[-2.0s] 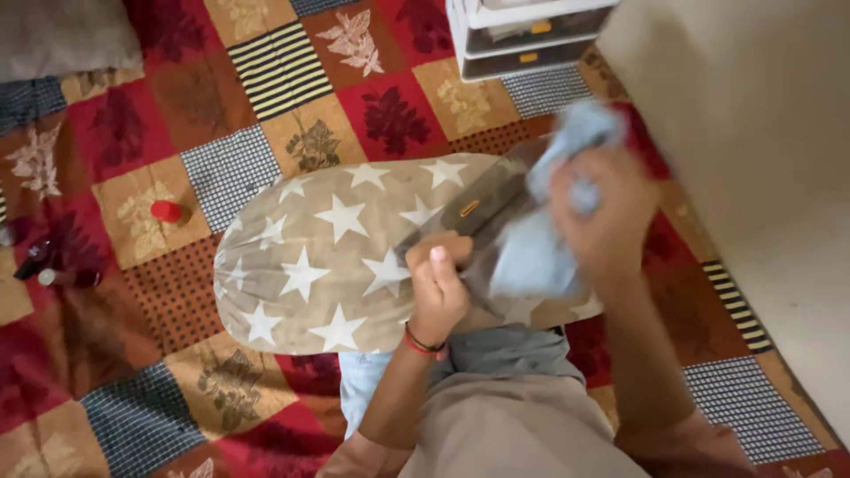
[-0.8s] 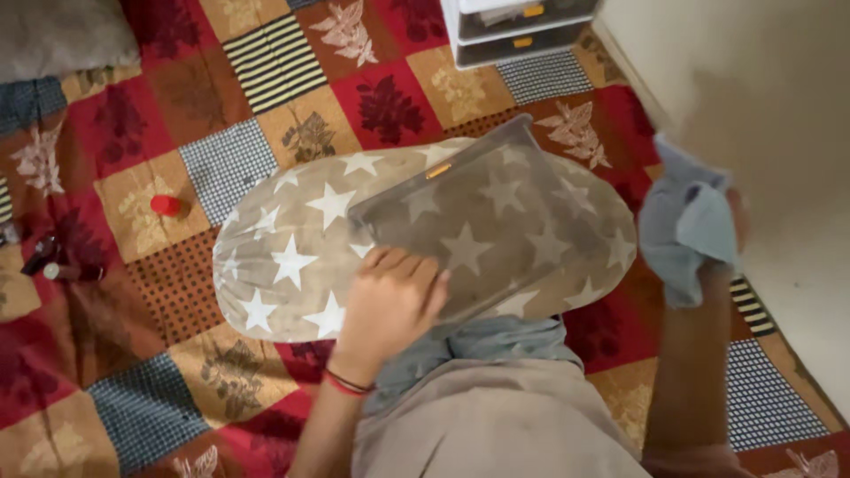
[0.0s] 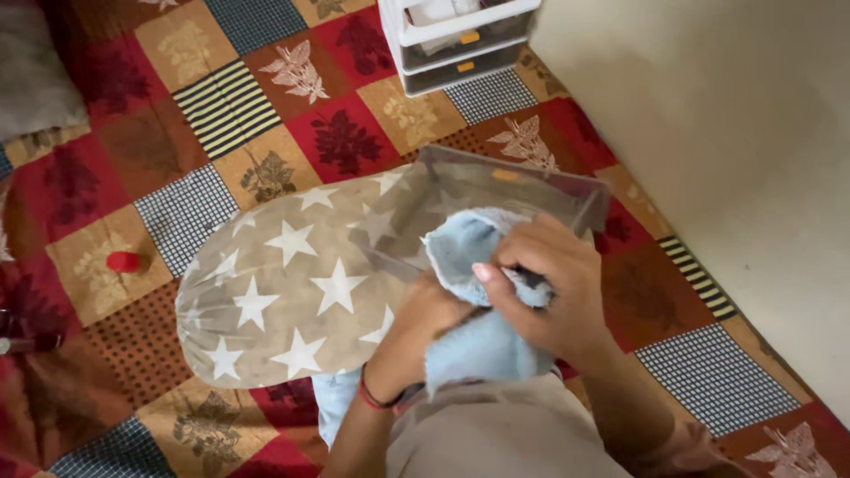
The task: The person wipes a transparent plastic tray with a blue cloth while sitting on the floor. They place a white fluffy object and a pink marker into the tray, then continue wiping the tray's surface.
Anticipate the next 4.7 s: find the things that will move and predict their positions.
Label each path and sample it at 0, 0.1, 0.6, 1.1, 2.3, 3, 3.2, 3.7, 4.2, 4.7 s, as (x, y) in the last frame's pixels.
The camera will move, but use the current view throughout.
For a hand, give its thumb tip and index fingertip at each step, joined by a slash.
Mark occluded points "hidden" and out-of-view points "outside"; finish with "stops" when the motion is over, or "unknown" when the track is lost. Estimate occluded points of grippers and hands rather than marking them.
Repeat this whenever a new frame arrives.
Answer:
transparent plastic drawer tray with orange handle: (481, 219) (475, 214) (465, 220) (433, 217) (479, 217) (459, 227) (463, 226) (351, 228) (360, 213) (384, 190)
light blue cloth: (481, 295) (475, 285) (435, 291) (469, 247) (471, 295) (525, 252) (483, 293) (530, 152) (472, 243) (492, 194)
left hand: (499, 331)/(510, 297) (463, 337)/(468, 297) (387, 277)/(401, 294) (375, 285)/(389, 302) (400, 254)/(416, 291) (397, 238)/(417, 277) (396, 240)/(416, 285) (242, 280)/(288, 308) (380, 290)/(311, 295) (456, 277)/(437, 278)
right hand: (493, 275)/(510, 277) (510, 269)/(523, 275) (422, 299)/(448, 316) (462, 201)/(486, 217) (429, 312)/(446, 315) (502, 211)/(515, 225) (455, 268)/(472, 282) (468, 175)/(470, 164) (452, 208)/(441, 181) (517, 155)/(524, 162)

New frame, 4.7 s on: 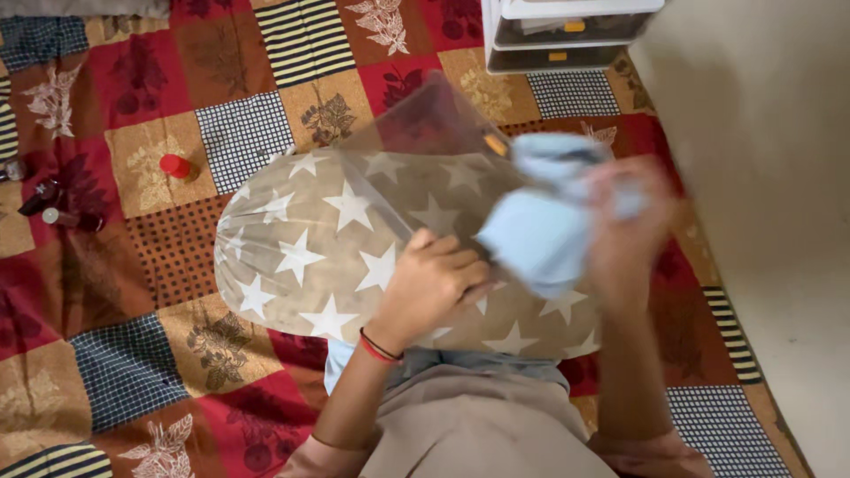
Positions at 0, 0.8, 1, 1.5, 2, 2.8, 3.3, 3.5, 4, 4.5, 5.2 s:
transparent plastic drawer tray with orange handle: (438, 179) (456, 177) (455, 219) (410, 253) (464, 252) (484, 229) (490, 230) (499, 217) (482, 242) (485, 240) (490, 228)
light blue cloth: (551, 210) (479, 274) (597, 267) (570, 270) (545, 221) (501, 235) (566, 179) (491, 247) (554, 195) (559, 184) (529, 255)
left hand: (492, 286)/(472, 283) (457, 306)/(456, 294) (425, 331)/(430, 310) (497, 359)/(498, 342) (351, 266)/(382, 287) (357, 262)/(392, 281) (421, 258)/(431, 281) (415, 254)/(446, 266) (466, 281)/(461, 295) (471, 289)/(457, 308) (439, 283)/(434, 309)
right hand: (590, 175)/(595, 184) (474, 283)/(485, 277) (621, 246)/(626, 243) (577, 234)/(578, 239) (576, 211)/(589, 216) (513, 219)/(517, 217) (574, 93)/(590, 112) (491, 210)/(516, 226) (573, 135)/(586, 135) (576, 123)/(595, 136) (547, 219)/(562, 230)

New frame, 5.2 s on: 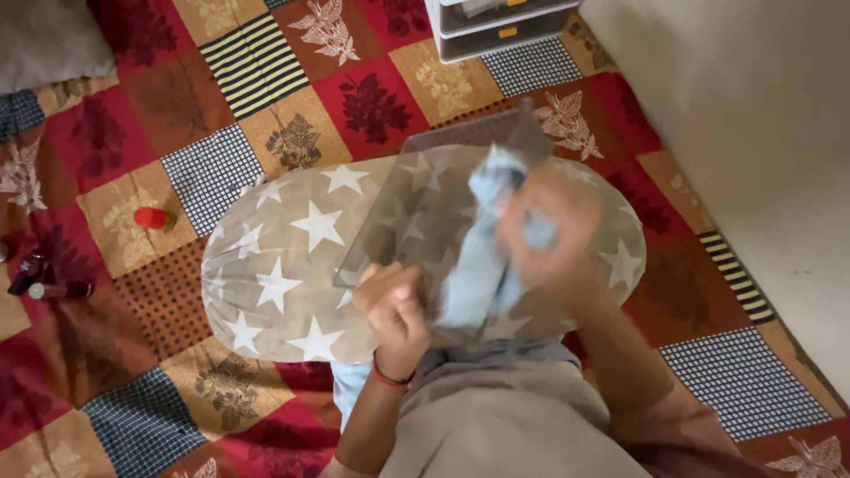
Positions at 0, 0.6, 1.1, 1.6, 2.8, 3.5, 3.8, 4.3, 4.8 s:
transparent plastic drawer tray with orange handle: (449, 219) (443, 212) (446, 212) (457, 203) (454, 201) (461, 212) (446, 239) (453, 229) (452, 217)
light blue cloth: (491, 239) (478, 230) (479, 261) (420, 314) (405, 324) (450, 278) (555, 127) (579, 128) (509, 213)
left hand: (404, 283)/(410, 308) (370, 276)/(395, 304) (375, 268)/(392, 300) (340, 262)/(373, 292) (371, 264)/(401, 288) (402, 270)/(419, 276) (433, 279)/(428, 301) (402, 274)/(421, 285) (361, 274)/(395, 302)
right hand: (502, 200)/(518, 208) (501, 169)/(517, 187) (498, 236)/(513, 246) (437, 318)/(460, 321) (418, 339)/(415, 328) (454, 286)/(467, 286) (551, 119)/(565, 108) (577, 130)/(588, 134) (510, 219)/(525, 213)

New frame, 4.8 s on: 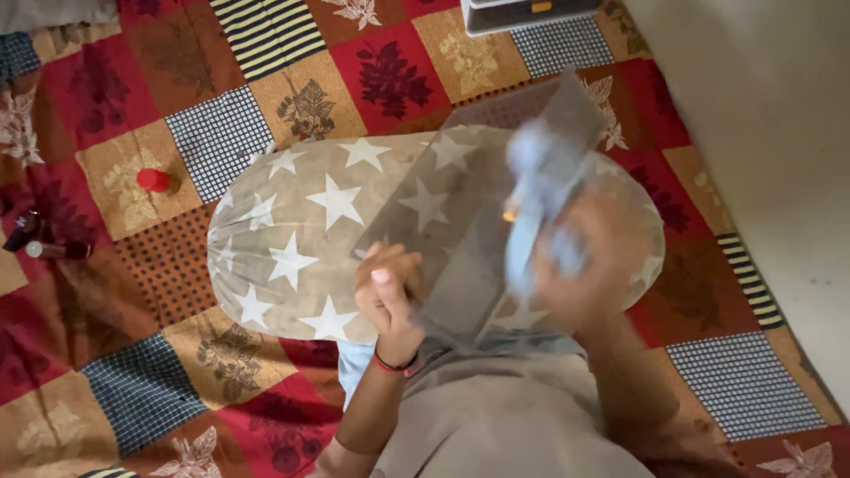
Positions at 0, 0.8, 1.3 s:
transparent plastic drawer tray with orange handle: (478, 212) (465, 232) (473, 226)
light blue cloth: (538, 212) (589, 138) (586, 148)
left hand: (381, 266)/(410, 296) (404, 274)/(421, 304) (388, 264)/(407, 301)
right hand: (538, 218)/(555, 214) (582, 138)/(598, 137) (591, 146)/(607, 154)

